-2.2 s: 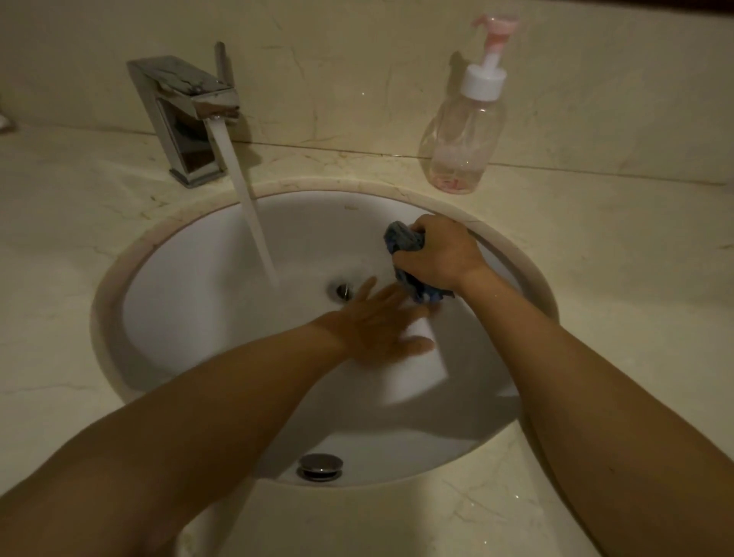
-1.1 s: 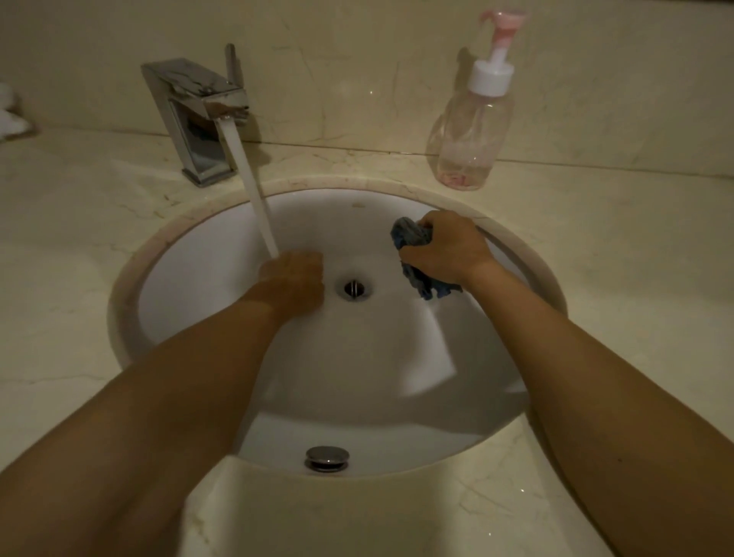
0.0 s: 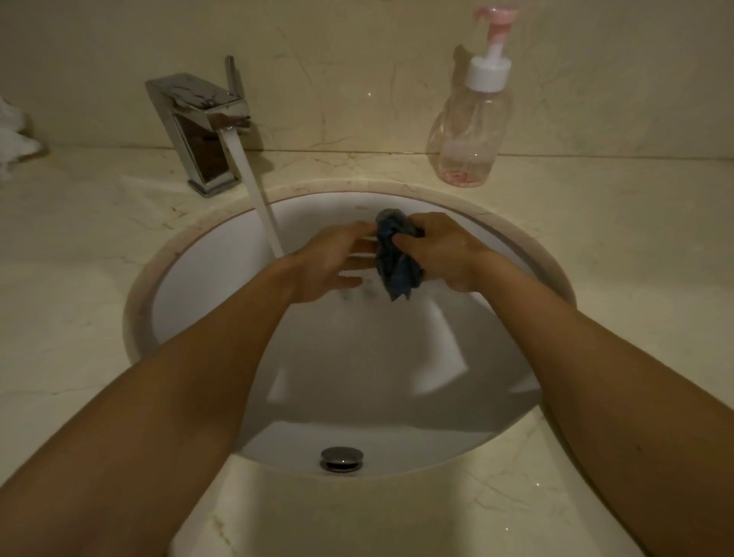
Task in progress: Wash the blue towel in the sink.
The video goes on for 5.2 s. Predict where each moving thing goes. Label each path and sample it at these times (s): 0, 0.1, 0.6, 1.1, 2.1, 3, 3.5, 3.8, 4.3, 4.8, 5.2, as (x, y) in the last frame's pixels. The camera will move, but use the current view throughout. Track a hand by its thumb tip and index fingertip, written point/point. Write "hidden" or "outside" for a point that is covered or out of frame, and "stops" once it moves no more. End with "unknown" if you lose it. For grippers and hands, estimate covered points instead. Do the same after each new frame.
blue towel: (397, 256) (392, 255) (385, 267) (359, 301) (357, 318) (370, 290) (366, 326) (369, 275) (366, 320) (365, 328) (374, 280)
left hand: (381, 231)/(389, 235) (380, 233)/(385, 236) (333, 246)/(327, 246) (317, 291)/(312, 273) (343, 289)/(337, 292) (373, 310)/(369, 292) (339, 282)/(336, 259) (359, 332)/(351, 286) (356, 296)/(345, 285) (348, 296)/(327, 302) (358, 330)/(358, 298)
right hand: (396, 236)/(395, 246) (394, 235)/(384, 238) (390, 268)/(402, 258) (404, 266)/(413, 269) (367, 295)/(376, 300) (372, 326)/(372, 303) (389, 267)/(395, 259) (392, 321)/(389, 293) (374, 302)/(378, 300) (389, 297)/(401, 304) (396, 320)/(397, 298)

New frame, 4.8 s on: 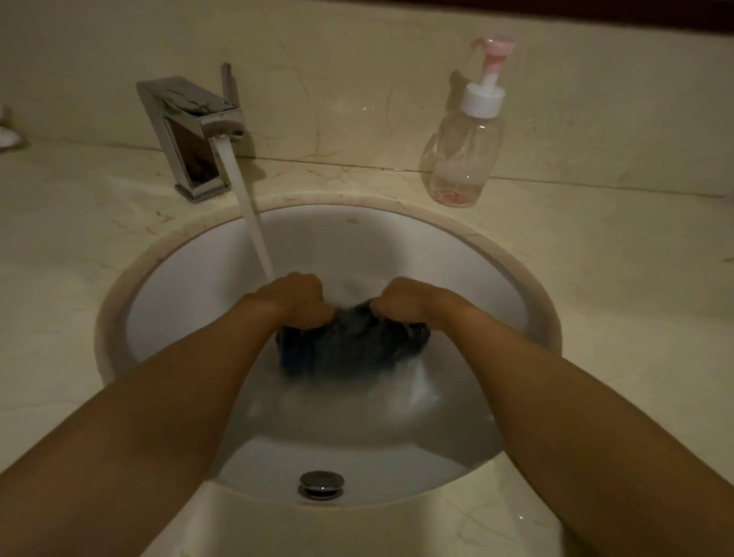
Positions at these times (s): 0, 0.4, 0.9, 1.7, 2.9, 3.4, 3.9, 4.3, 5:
blue towel: (351, 342) (362, 294) (355, 328) (359, 308) (356, 336) (358, 308) (339, 334) (361, 327) (364, 333)
left hand: (335, 309)/(313, 315) (343, 344)/(345, 311) (322, 298)/(326, 281) (338, 302)/(336, 291) (341, 305)/(327, 306) (337, 320)/(335, 303) (350, 323)/(336, 310) (333, 285)/(319, 298) (337, 304)/(328, 307)
right hand: (376, 312)/(388, 319) (382, 335)/(384, 312) (365, 296)/(373, 294) (369, 314)/(381, 316) (377, 324)/(387, 316) (380, 326)/(383, 306) (344, 340)/(364, 335) (384, 298)/(397, 309) (369, 316)/(392, 325)

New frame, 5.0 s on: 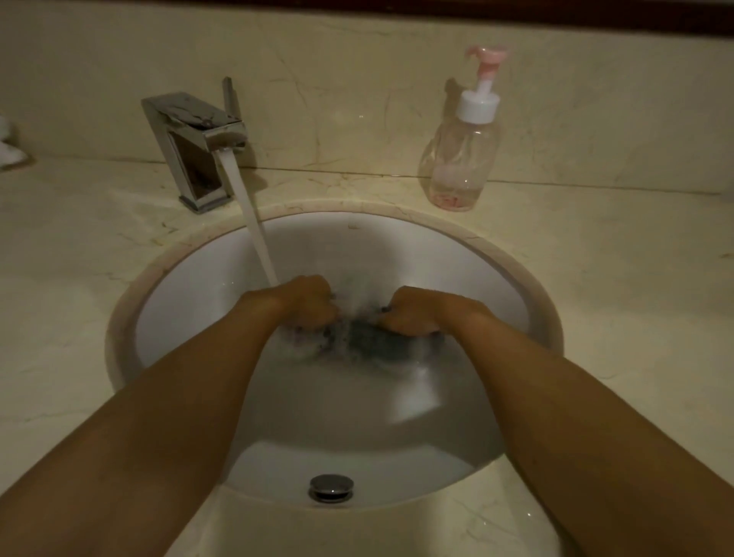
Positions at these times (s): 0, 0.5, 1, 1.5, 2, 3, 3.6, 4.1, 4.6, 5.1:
blue towel: (367, 338) (364, 311) (361, 333) (365, 310) (370, 316) (370, 316) (370, 316) (357, 317) (347, 297) (358, 332)
chrome faucet lever: (229, 98) (229, 98) (229, 98) (229, 98) (229, 98) (202, 77) (209, 88) stops
left hand: (340, 310)/(331, 313) (363, 344)/(351, 319) (333, 297)/(329, 284) (344, 309)/(336, 310) (255, 235)/(255, 240) (179, 100)/(170, 64) (335, 278)/(339, 242) (334, 317)/(337, 308) (348, 339)/(343, 306) (337, 302)/(320, 316)
right hand: (372, 320)/(394, 329) (366, 350)/(371, 319) (387, 287)/(395, 270) (387, 317)/(390, 321) (296, 196)/(326, 188) (186, 107)/(217, 54) (354, 284)/(363, 251) (381, 322)/(386, 323) (381, 341)/(370, 314) (379, 299)/(389, 313)

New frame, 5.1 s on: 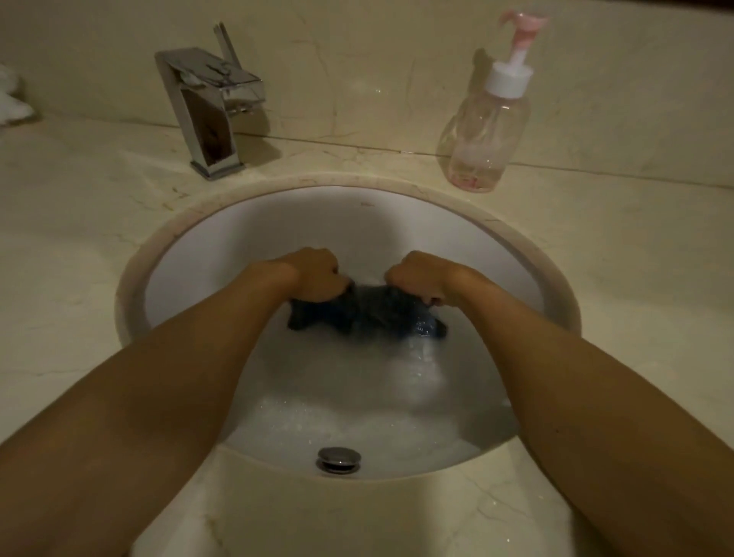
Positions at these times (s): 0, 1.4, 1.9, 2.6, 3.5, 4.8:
blue towel: (367, 311) (366, 317) (373, 276) (372, 278) (372, 273) (375, 299)
left hand: (347, 280)/(329, 292) (347, 287)/(330, 292) (340, 311)/(339, 298) (351, 318)/(342, 305) (349, 307)/(355, 283) (375, 315)/(357, 311)
right hand: (390, 279)/(400, 293) (383, 292)/(391, 296) (389, 330)/(388, 298) (380, 329)/(371, 294) (388, 305)/(387, 287) (379, 334)/(380, 313)

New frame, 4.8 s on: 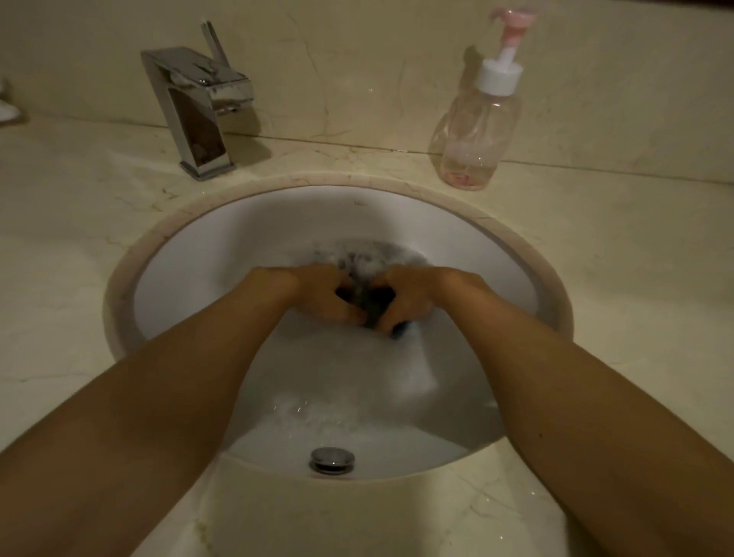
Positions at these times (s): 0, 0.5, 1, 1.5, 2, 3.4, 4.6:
blue towel: (369, 299) (358, 314) (363, 304) (352, 292) (351, 313) (319, 236) (344, 229)
left hand: (369, 315)/(352, 310) (309, 275)/(307, 263) (351, 320)/(339, 298) (332, 269)/(322, 268) (313, 307)/(303, 297) (329, 216)/(313, 193) (348, 202)/(342, 191)
right hand: (373, 333)/(375, 312) (384, 283)/(386, 263) (362, 321)/(370, 320) (366, 291)/(379, 288) (374, 289)/(386, 298) (335, 318)/(351, 280) (336, 256)/(375, 205)

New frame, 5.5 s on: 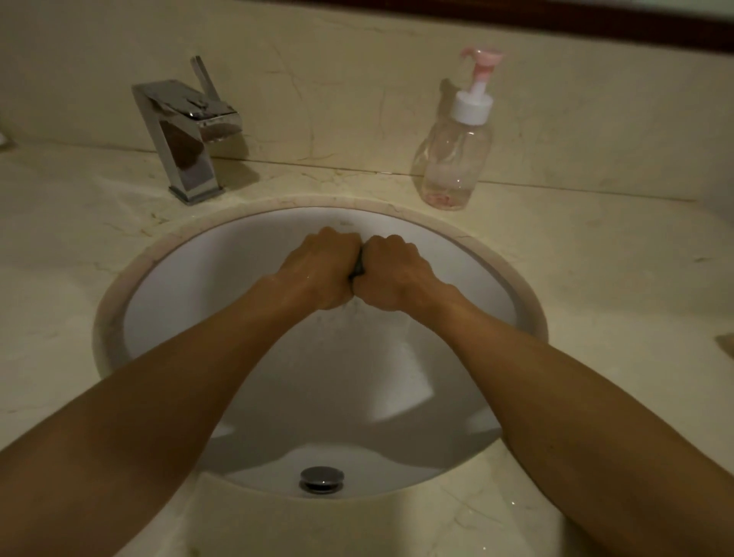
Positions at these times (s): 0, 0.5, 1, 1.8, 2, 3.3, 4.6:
blue towel: (358, 266) (349, 270) (349, 285) (352, 275) (354, 276) (355, 263) (341, 268)
left hand: (350, 273)/(352, 264) (336, 280)/(321, 274) (339, 285)/(337, 276) (340, 279)/(348, 270) (339, 271)/(342, 273) (370, 246)/(355, 235) (342, 219)/(354, 229)
right hand: (363, 279)/(367, 278) (356, 285)/(343, 256) (352, 278)/(352, 274) (356, 285)/(351, 265) (364, 274)/(366, 275) (374, 216)/(358, 233) (361, 238)/(361, 230)

